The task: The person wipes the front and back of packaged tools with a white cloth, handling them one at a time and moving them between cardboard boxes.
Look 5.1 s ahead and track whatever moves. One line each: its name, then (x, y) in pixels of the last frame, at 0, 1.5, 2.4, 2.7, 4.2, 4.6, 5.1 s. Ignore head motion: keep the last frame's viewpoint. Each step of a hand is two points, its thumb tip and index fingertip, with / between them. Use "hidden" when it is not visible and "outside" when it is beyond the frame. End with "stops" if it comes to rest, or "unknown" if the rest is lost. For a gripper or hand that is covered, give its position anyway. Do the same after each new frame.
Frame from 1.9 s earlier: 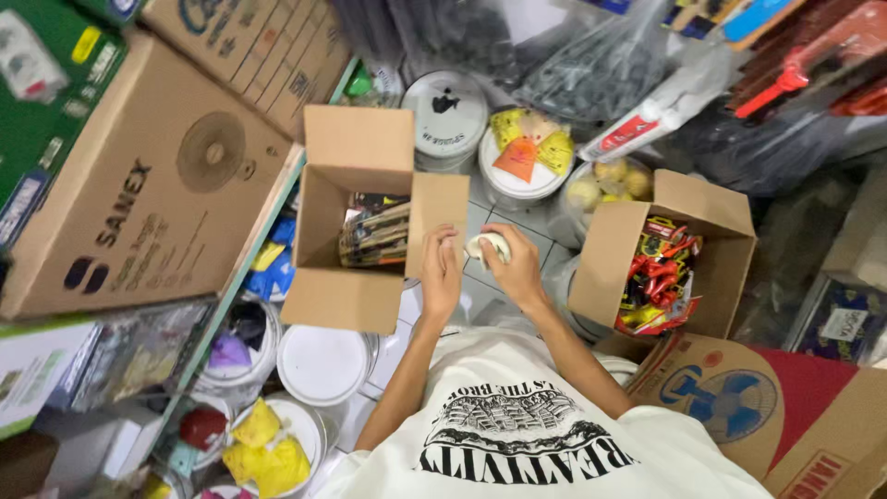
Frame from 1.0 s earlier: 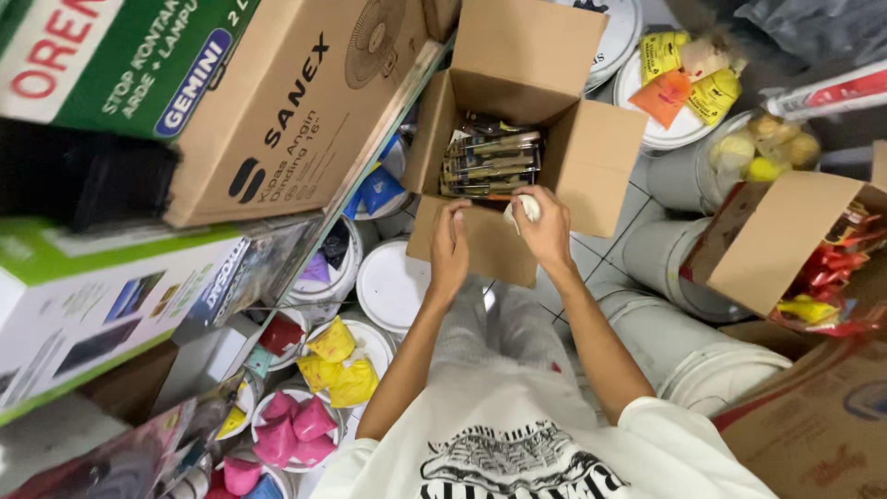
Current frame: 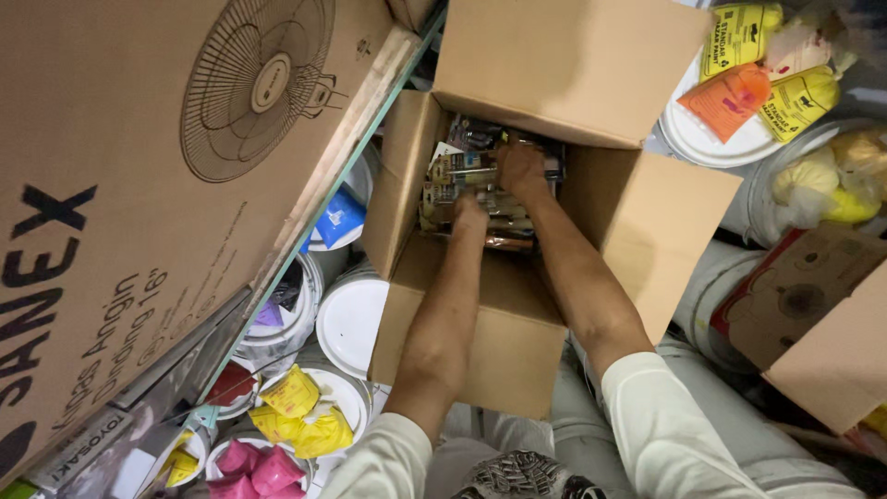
white cloth: hidden (591, 343) outside outside outside outside outside
yellow soldering iron blister pack: hidden (537, 298) (743, 413) (754, 376) (849, 415) (869, 440) (886, 438)
yellow soldering iron blister pack: hidden (489, 288) (672, 362) (697, 348) (750, 374) (772, 390) (780, 402)
left hand: (457, 169)/(457, 166) (540, 319)/(528, 266) (700, 465)/(689, 375) (730, 465)/(712, 364) outside/(768, 395) outside/(790, 435) outside/(776, 424)
right hand: (501, 165)/(503, 156) (555, 351)/(596, 293) (739, 497)/(785, 451) (842, 496)/(833, 462) outside outside outside

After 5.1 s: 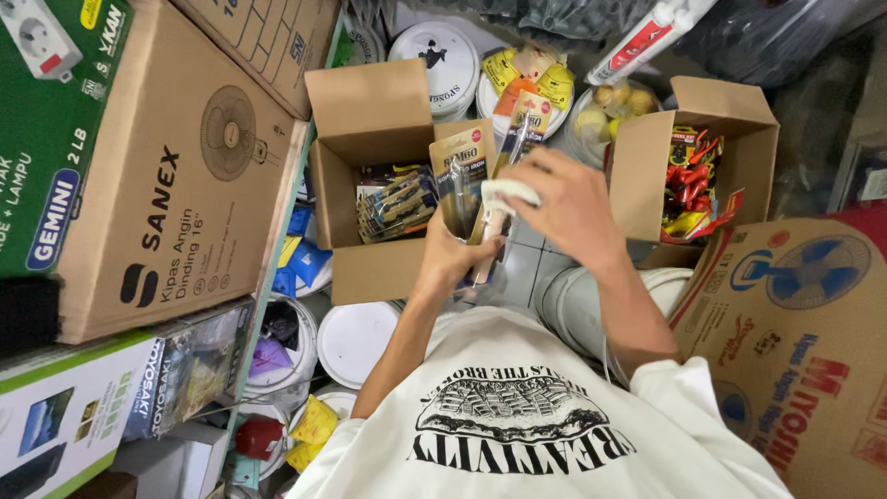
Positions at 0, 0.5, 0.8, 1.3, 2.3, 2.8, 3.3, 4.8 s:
white cloth: (506, 194) (567, 105) (572, 123) (588, 135) (569, 165) (580, 167) (573, 160) (491, 226)
yellow soldering iron blister pack: (507, 183) (505, 208) (503, 214) (499, 206) (525, 179) (529, 196) (525, 201) (439, 174)
yellow soldering iron blister pack: (463, 187) (456, 203) (453, 204) (447, 198) (463, 171) (456, 178) (457, 170) (396, 179)
left hand: (501, 244)/(478, 202) (492, 265)/(476, 224) (485, 272)/(474, 230) (484, 263)/(472, 222) (496, 240)/(483, 189) (492, 214)/(482, 176) (505, 210)/(494, 181) (447, 192)/(464, 164)
right hand: (505, 197)/(500, 180) (558, 109)/(572, 84) (565, 123)/(578, 111) (581, 128)/(599, 119) (555, 135)/(548, 121) (553, 150)/(548, 144) (550, 141)/(539, 145) (480, 251)/(477, 223)

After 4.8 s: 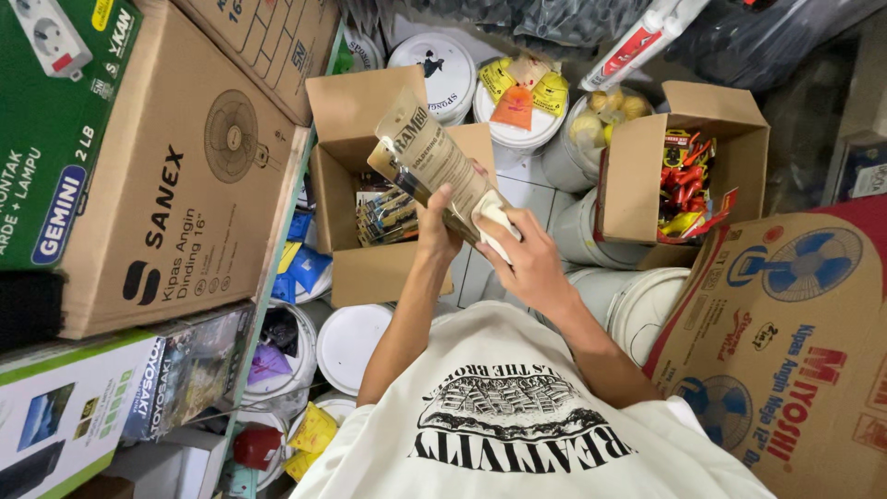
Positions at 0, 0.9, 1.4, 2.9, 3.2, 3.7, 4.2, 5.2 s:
white cloth: (492, 222) (498, 204) (587, 217) (761, 1) outside outside outside (690, 76)
yellow soldering iron blister pack: (441, 173) (472, 208) (510, 168) (679, 31) outside outside outside outside
yellow soldering iron blister pack: (399, 177) (429, 168) (472, 137) (650, 12) outside outside outside (613, 126)
left hand: (449, 190)/(465, 164) (446, 183)/(481, 179) (511, 150)/(520, 147) (675, 36)/outside outside outside outside (616, 76)/(641, 116)
right hand: (482, 247)/(478, 218) (500, 234)/(482, 207) (572, 228)/(575, 205) outside outside outside outside (684, 74)/(679, 62)

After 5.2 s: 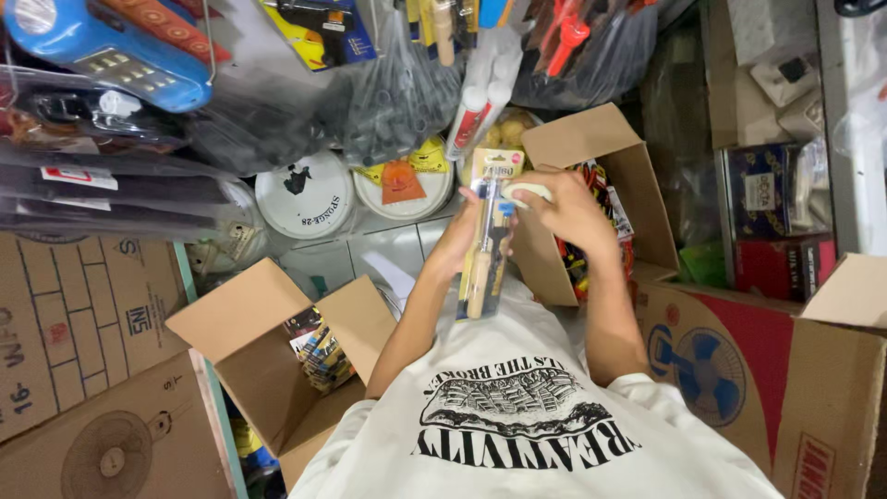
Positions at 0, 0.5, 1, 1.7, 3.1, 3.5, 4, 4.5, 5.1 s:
white cloth: (528, 193) (527, 167) (510, 186) (540, 139) (491, 216) (487, 236) (509, 256) (449, 214) (518, 208)
yellow soldering iron blister pack: (486, 233) (491, 234) (481, 253) (477, 241) (462, 199) (438, 179) (412, 191) (436, 192) (411, 219)
left hand: (465, 186)/(510, 210) (459, 183)/(518, 208) (468, 189)/(513, 214) (442, 193)/(505, 212) (449, 153)/(438, 129) (408, 152)/(417, 131) (348, 179)/(380, 156) (395, 172)/(444, 154) (365, 192)/(416, 177)
right hand: (520, 194)/(511, 181) (520, 181)/(517, 158) (498, 198)/(499, 181) (525, 130)/(539, 119) (497, 234)/(478, 212) (496, 257)/(475, 231) (516, 271)/(497, 251) (470, 231)/(448, 217) (528, 212)/(514, 192)

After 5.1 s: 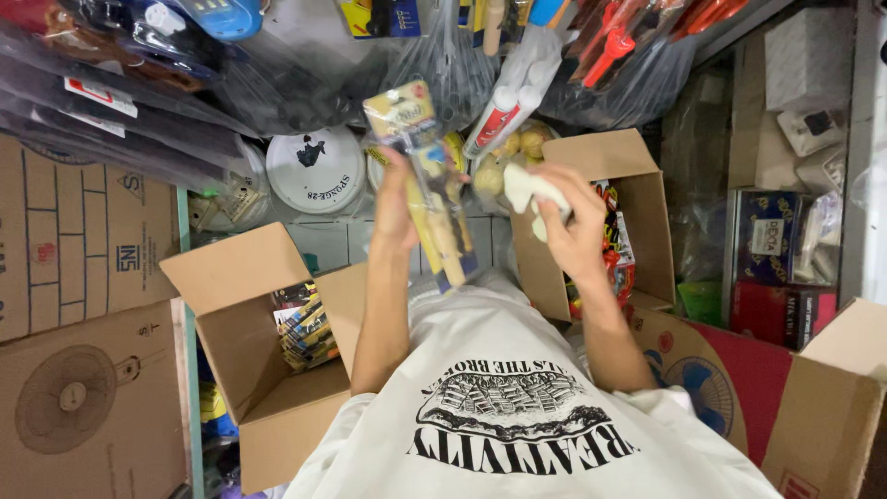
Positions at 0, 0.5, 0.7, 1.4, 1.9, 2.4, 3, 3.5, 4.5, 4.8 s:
white cloth: (532, 193) (462, 197) (474, 217) (488, 196) (504, 209) (547, 207) (505, 220) (527, 142) (469, 251) (508, 159)
yellow soldering iron blister pack: (424, 186) (444, 192) (443, 198) (442, 188) (386, 162) (399, 161) (473, 160) (484, 193) (411, 152) (459, 179)
left hand: (384, 149)/(437, 145) (397, 154)/(442, 144) (392, 156)/(440, 142) (390, 143)/(461, 143) (313, 159)/(350, 112) (327, 162)/(354, 110) (480, 155)/(455, 125) (460, 166)/(501, 171) (369, 125)/(403, 115) (437, 151)/(462, 146)
right hand: (541, 199)/(532, 176) (483, 219)/(458, 197) (494, 227)/(477, 213) (483, 198)/(478, 176) (499, 215)/(503, 192) (548, 196)/(550, 181) (486, 229)/(498, 193) (522, 160)/(542, 124) (478, 263)/(469, 243) (507, 180)/(509, 145)

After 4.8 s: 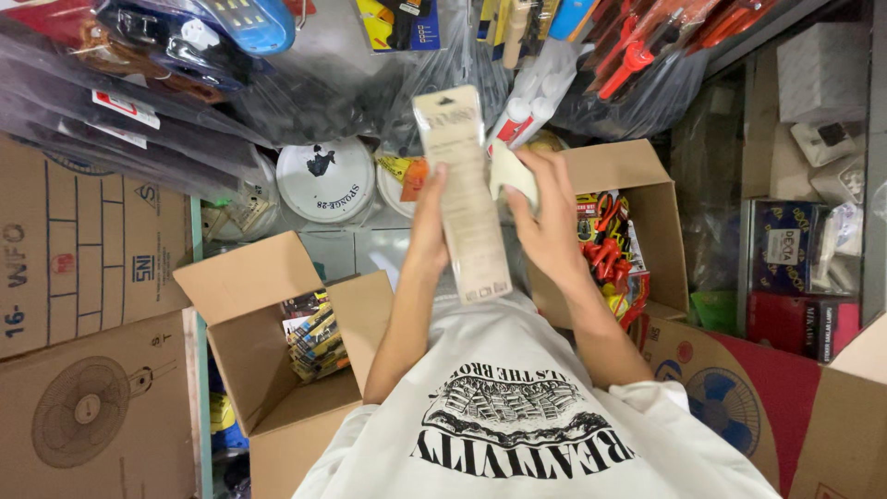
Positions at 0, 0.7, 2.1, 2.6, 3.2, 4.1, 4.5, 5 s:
white cloth: (511, 175) (498, 213) (548, 206) (583, 96) (570, 30) (524, 110) (484, 261) (416, 345)
yellow soldering iron blister pack: (463, 194) (387, 175) (493, 192) (519, 148) (511, 55) outside outside hidden
left hand: (441, 167)/(465, 161) (354, 175)/(351, 153) (466, 142)/(476, 148) (492, 84)/(502, 87) (484, 27)/(487, 19) (461, 100)/(454, 77) (449, 265)/(455, 252) (363, 392)/(369, 379)
right hand: (511, 195)/(513, 161) (502, 234)/(501, 199) (534, 195)/(530, 187) (563, 65)/(560, 64) (548, 2)/(547, 2) (508, 97)/(519, 90) (465, 262)/(467, 257) (400, 350)/(400, 342)

